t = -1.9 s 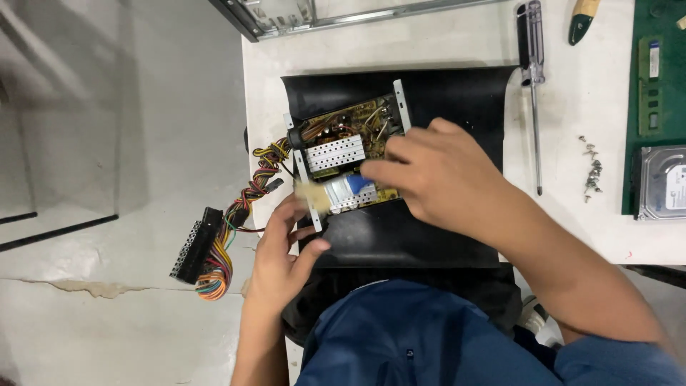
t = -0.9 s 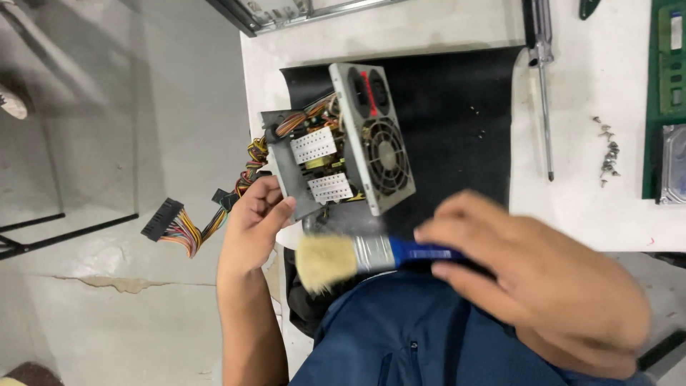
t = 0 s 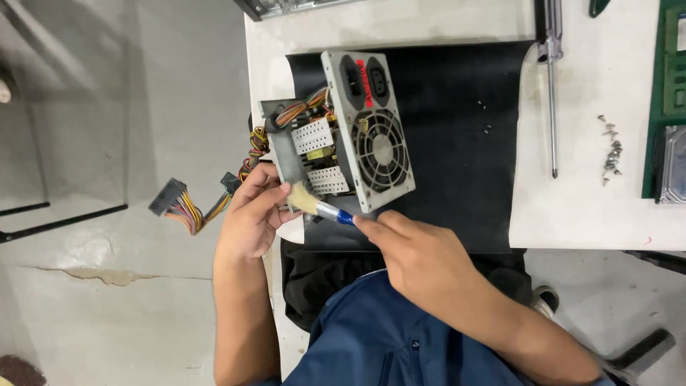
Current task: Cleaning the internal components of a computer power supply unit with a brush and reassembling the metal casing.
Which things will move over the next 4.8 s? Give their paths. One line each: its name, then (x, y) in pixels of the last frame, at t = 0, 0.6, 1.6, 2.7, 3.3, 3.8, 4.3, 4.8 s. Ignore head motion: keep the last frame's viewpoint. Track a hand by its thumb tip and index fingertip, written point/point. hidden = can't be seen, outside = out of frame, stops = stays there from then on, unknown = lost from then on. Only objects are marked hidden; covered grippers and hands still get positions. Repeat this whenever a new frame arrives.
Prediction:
open power supply unit with cables: (338, 139) (341, 138) (347, 139) (290, 160) (303, 158) (307, 156) (349, 144) (353, 141)
paintbrush with blue and yellow handle: (347, 219) (358, 219) (560, 146) (419, 47) (358, 139) (371, 201) (297, 246) (310, 239)
left hand: (284, 187)/(288, 180) (289, 187)/(286, 182) (309, 187)/(306, 186) (274, 189)/(259, 186) (285, 188)/(267, 184) (289, 185)/(271, 183) (324, 187)/(308, 178) (322, 187)/(305, 174)
right hand: (380, 235)/(358, 224) (393, 244)/(365, 226) (633, 185)/outside (423, 51)/(457, 22) (373, 148)/(388, 115) (383, 239)/(383, 231) (316, 294)/(311, 282) (311, 283)/(316, 280)

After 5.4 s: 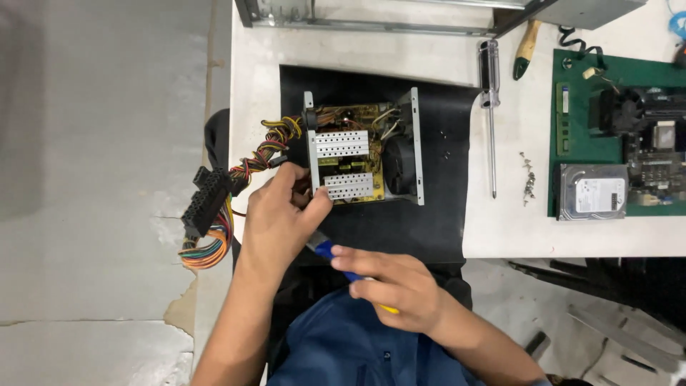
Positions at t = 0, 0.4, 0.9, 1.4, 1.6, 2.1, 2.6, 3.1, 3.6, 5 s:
paintbrush with blue and yellow handle: (328, 251) (372, 232) (394, 228) (412, 238) (431, 219) (434, 224) (449, 220) (458, 219) (431, 232) (386, 225)
left hand: (323, 194)/(305, 185) (326, 194)/(307, 192) (327, 194)/(310, 192) (329, 192)/(314, 189) stops
right hand: (363, 284)/(356, 286) (365, 283)/(367, 278) (400, 280)/(393, 272) (434, 288)/(425, 281) (446, 267)/(430, 258) (454, 258)/(442, 255) (463, 258)/(452, 257) (480, 263)/(473, 250) (454, 272)/(441, 265) (399, 261)/(399, 262)

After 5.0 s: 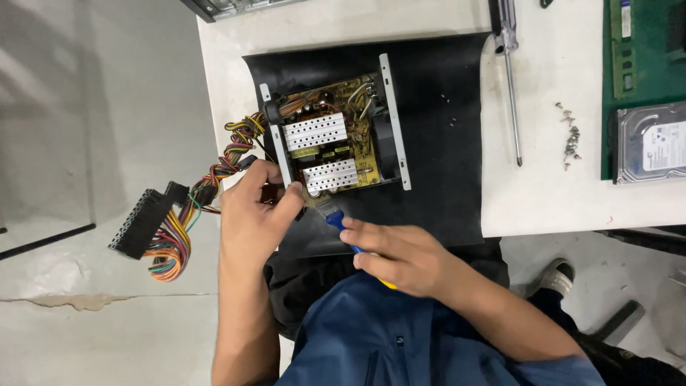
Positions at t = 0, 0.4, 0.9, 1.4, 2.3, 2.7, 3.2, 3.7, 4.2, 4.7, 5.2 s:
open power supply unit with cables: (337, 134) (338, 134) (340, 133) (340, 134) (339, 143) (339, 146) (349, 155) stops
paintbrush with blue and yellow handle: (339, 222) (378, 223) (401, 207) (417, 219) (398, 228) (394, 248) (363, 256) (347, 258) (352, 185) (355, 164) (358, 168)
left hand: (293, 185)/(281, 183) (294, 188)/(278, 190) (294, 188)/(281, 189) (298, 190)/(278, 195) (296, 192)/(273, 199) (293, 196)/(271, 203) (299, 203)/(293, 204) (304, 207)/(292, 203) (306, 207)/(296, 195) (305, 204)/(293, 188) (305, 205)/(292, 190)
right hand: (355, 261)/(353, 263) (403, 260)/(390, 260) (415, 238)/(415, 239) (435, 263)/(429, 261) (423, 284)/(406, 275) (433, 306)/(409, 287) (383, 347)/(373, 298) (370, 304)/(367, 298) (381, 194)/(389, 176) (370, 157)/(374, 136) (377, 175)/(376, 161)

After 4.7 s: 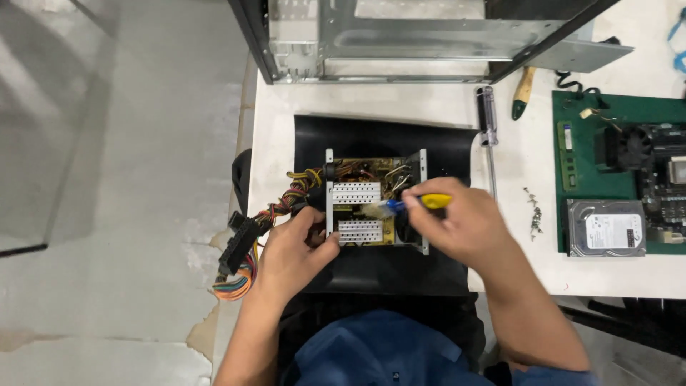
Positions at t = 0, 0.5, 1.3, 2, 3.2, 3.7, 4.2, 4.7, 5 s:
paintbrush with blue and yellow handle: (397, 206) (402, 208) (396, 210) (404, 186) (395, 212) (385, 202) (378, 174) (383, 189) (389, 207)
right hand: (410, 201)/(413, 187) (415, 215)/(417, 205) (414, 213)/(416, 204) (424, 178)/(431, 169) (416, 209)/(417, 197) (398, 204)/(397, 197) (392, 168)/(393, 154) (408, 174)/(409, 162) (401, 207)/(399, 198)

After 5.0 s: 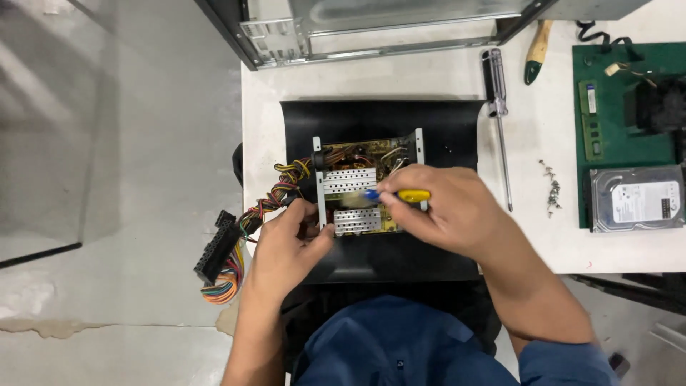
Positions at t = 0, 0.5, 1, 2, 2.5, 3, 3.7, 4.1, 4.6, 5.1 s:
paintbrush with blue and yellow handle: (374, 196) (386, 203) (395, 212) (410, 233) (449, 230) (433, 205) (425, 212) (327, 249) (265, 271) (275, 213)
left hand: (330, 229)/(317, 216) (340, 248)/(320, 214) (336, 249)/(323, 215) (328, 249)/(312, 211) (255, 262)/(303, 242) (232, 265)/(270, 234) (246, 293)/(292, 242) (292, 289)/(298, 293) (267, 288)/(261, 280) (272, 234)/(271, 220)
right hand: (387, 196)/(385, 186) (417, 221)/(402, 207) (414, 223)/(406, 211) (428, 244)/(422, 230) (475, 252)/(467, 229) (447, 249)/(453, 207) (438, 254)/(446, 213) (354, 307)/(358, 274) (351, 306)/(347, 283) (378, 226)/(402, 178)

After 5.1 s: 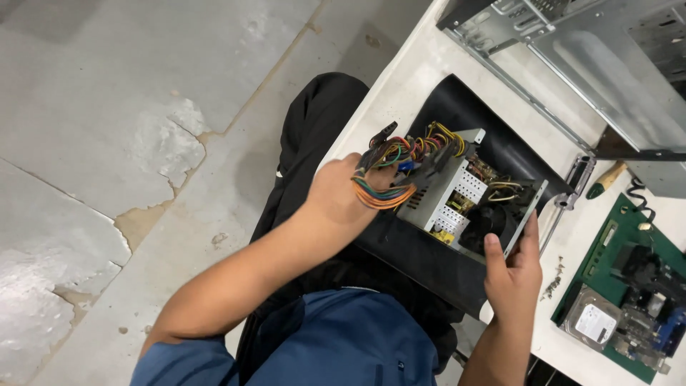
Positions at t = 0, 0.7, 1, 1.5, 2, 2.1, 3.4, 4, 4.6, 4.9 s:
open power supply unit with cables: (479, 202) (484, 201) (488, 202) (508, 209) (535, 216) (535, 216) (518, 207) (516, 198) (515, 194) (522, 194)
paintbrush with blue and yellow handle: (403, 167) (381, 187) (364, 203) (392, 256) (497, 267) (520, 271) (577, 299) (599, 159) (573, 157) (580, 165)
left hand: (385, 184)/(390, 169) (342, 190)/(343, 195) (341, 213)/(339, 209) (376, 272)/(388, 244) (499, 294)/(497, 290) (521, 296)/(514, 296) (460, 223)/(434, 229) (459, 215)/(435, 222) (458, 213)/(435, 219) (464, 213)/(440, 218)
right hand: (493, 237)/(533, 211) (499, 239)/(540, 214) (506, 235)/(550, 211) (524, 244)/(554, 216) (474, 323)/(521, 308) (477, 326)/(543, 315) (580, 320)/(579, 311) (612, 158)/(600, 164) (583, 157)/(577, 164) (596, 166)/(582, 169)

